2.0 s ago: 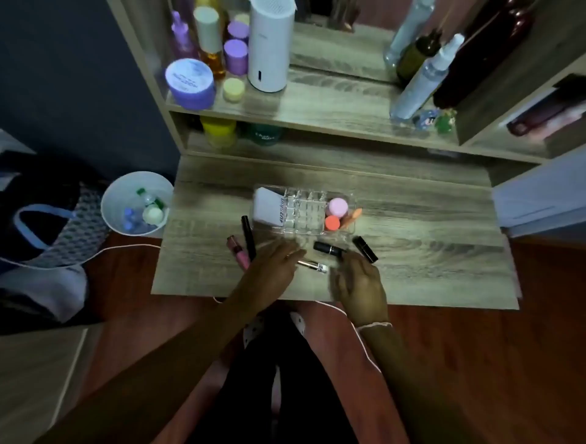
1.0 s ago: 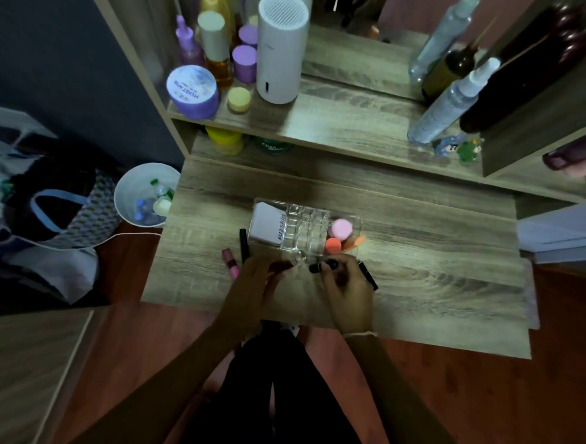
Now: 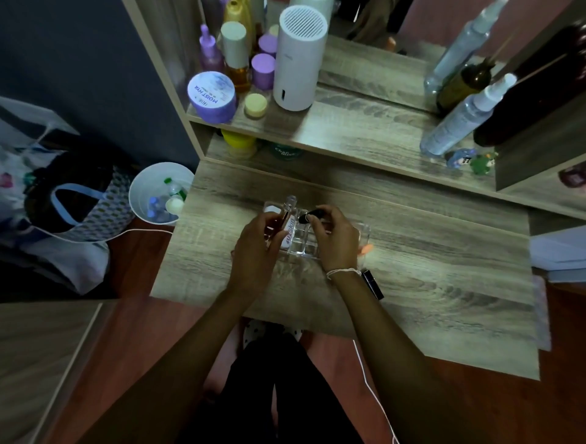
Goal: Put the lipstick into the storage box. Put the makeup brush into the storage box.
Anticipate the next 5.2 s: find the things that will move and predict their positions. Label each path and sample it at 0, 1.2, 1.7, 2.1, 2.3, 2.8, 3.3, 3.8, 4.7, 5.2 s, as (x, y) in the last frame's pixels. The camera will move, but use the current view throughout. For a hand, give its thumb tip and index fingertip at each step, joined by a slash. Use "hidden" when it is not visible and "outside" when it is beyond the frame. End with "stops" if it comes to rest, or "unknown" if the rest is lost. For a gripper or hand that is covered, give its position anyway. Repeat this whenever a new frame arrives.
silver and clear makeup tube: (287, 211) (286, 212) (325, 198) (321, 207) (321, 213) stops
pink lip gloss tube: (237, 261) (237, 261) (237, 261) (237, 261) (237, 261) (237, 261) (243, 277) (231, 265) (298, 218) (301, 219)
slim black makeup stick: (253, 246) (253, 246) (253, 246) (253, 246) (253, 246) (253, 246) (253, 246) (256, 253) (344, 264) (342, 232)
left hand: (286, 230)/(279, 216) (291, 229)/(284, 215) (324, 212)/(321, 198) (320, 218)/(316, 208) (318, 219)/(315, 211) (310, 229)/(306, 209) (236, 253)/(230, 244) (233, 274)/(225, 260) (303, 230)/(300, 212) (305, 227)/(303, 217)
right hand: (311, 217)/(316, 208) (313, 251)/(317, 237) (304, 286)/(317, 255) (303, 284)/(317, 255) (302, 285)/(318, 255) (304, 285)/(317, 254) (280, 291)/(276, 270) (262, 278)/(264, 264) (331, 258)/(330, 251) (335, 230)/(337, 225)

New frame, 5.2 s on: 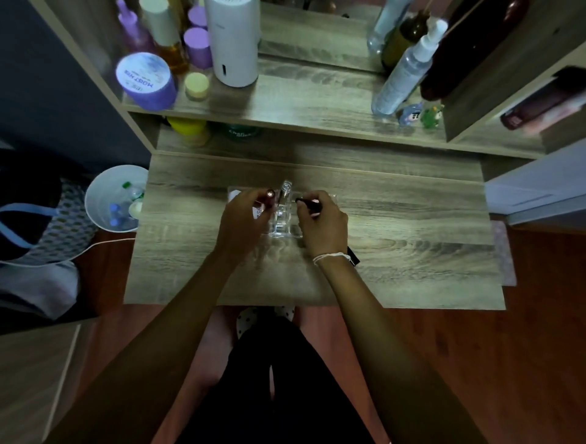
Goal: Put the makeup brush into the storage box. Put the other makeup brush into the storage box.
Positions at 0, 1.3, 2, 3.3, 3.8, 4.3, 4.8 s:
slim black makeup stick: (309, 204) (298, 192) stops
black rectangular lipstick: (353, 257) hidden (338, 257) (287, 213) (283, 210) stops
left hand: (272, 206)/(269, 196) (258, 209)/(255, 200) (279, 285)/(278, 267) (262, 283)/(265, 263) (263, 283)/(265, 261) (263, 242)/(265, 216) (267, 224)/(266, 198)
right hand: (302, 203)/(302, 198) (337, 197)/(337, 185) (334, 264)/(339, 259) (286, 221)/(285, 207) (292, 222)/(293, 207) (285, 234)/(287, 204) (284, 238)/(285, 205)

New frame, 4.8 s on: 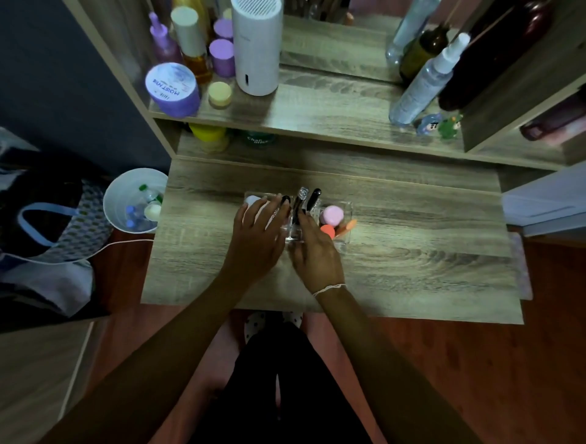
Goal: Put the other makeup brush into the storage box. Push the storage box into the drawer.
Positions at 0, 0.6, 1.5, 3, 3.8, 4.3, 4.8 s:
black lipstick with silver band: (286, 200) (286, 200) (286, 200) (294, 198) (307, 199) (332, 198) (359, 195)
silver and clear makeup tube: (300, 197) (300, 197) (300, 197) (308, 196) (320, 196) (344, 196) (370, 194)
pink lip gloss tube: (285, 213) (285, 213) (285, 213) (292, 209) (305, 209) (328, 209) (354, 206)
slim black makeup stick: (313, 199) (313, 199) (313, 199) (322, 198) (334, 199) (358, 199) (386, 198)
black rectangular lipstick: (296, 217) (296, 217) (296, 217) (307, 215) (320, 215) (342, 214) (369, 212)
clear acrylic storage box: (297, 220) (297, 220) (297, 220) (303, 218) (316, 218) (337, 218) (362, 216)
left hand: (282, 229)/(282, 204) (281, 229)/(281, 202) (263, 240)/(228, 206) (279, 236)/(251, 201) (288, 235)/(262, 203) (314, 232)/(287, 199) (338, 231)/(316, 197)
right hand: (298, 244)/(301, 211) (299, 245)/(304, 212) (334, 258)/(365, 238) (332, 243)/(358, 223) (346, 244)/(369, 223) (367, 245)/(391, 224) (393, 244)/(415, 225)

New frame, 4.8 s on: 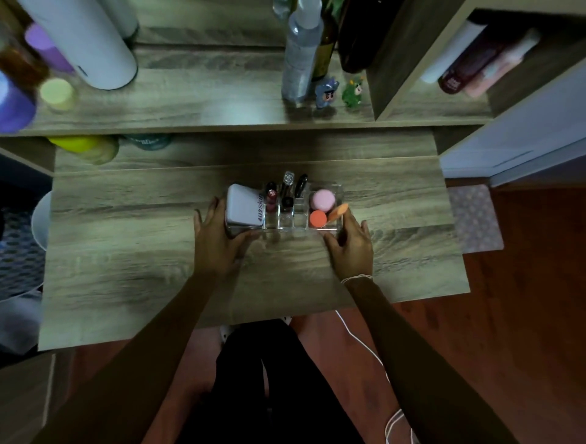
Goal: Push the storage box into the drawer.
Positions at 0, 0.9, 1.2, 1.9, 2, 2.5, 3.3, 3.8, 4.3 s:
black lipstick with silver band: (271, 187) (322, 177) (334, 174) (355, 169) (357, 168) (361, 166) stops
silver and clear makeup tube: (287, 182) (339, 174) (350, 170) (371, 164) (373, 163) (377, 161) stops
pink lip gloss tube: (271, 199) (322, 189) (334, 186) (356, 181) (358, 180) (362, 179) stops
slim black makeup stick: (300, 185) (353, 176) (362, 171) (385, 166) (386, 165) (389, 162) stops
black rectangular lipstick: (287, 203) (336, 194) (347, 190) (368, 185) (370, 184) (374, 182) stops
clear acrylic storage box: (285, 207) (334, 199) (345, 194) (367, 189) (369, 189) (373, 186) stops
left hand: (259, 229)/(229, 195) (311, 216)/(282, 187) (325, 211)/(295, 186) (343, 208)/(313, 178) (345, 207)/(314, 178) (346, 208)/(320, 180) (345, 208)/(323, 184) (343, 210)/(323, 186) (337, 223)/(313, 196)
right hand: (322, 232)/(345, 208) (370, 225)/(389, 202) (380, 218)/(400, 196) (400, 211)/(421, 189) (401, 211)/(422, 188) (407, 209)/(429, 184) (409, 206)/(426, 185) (409, 207)/(427, 185) (403, 220)/(433, 205)

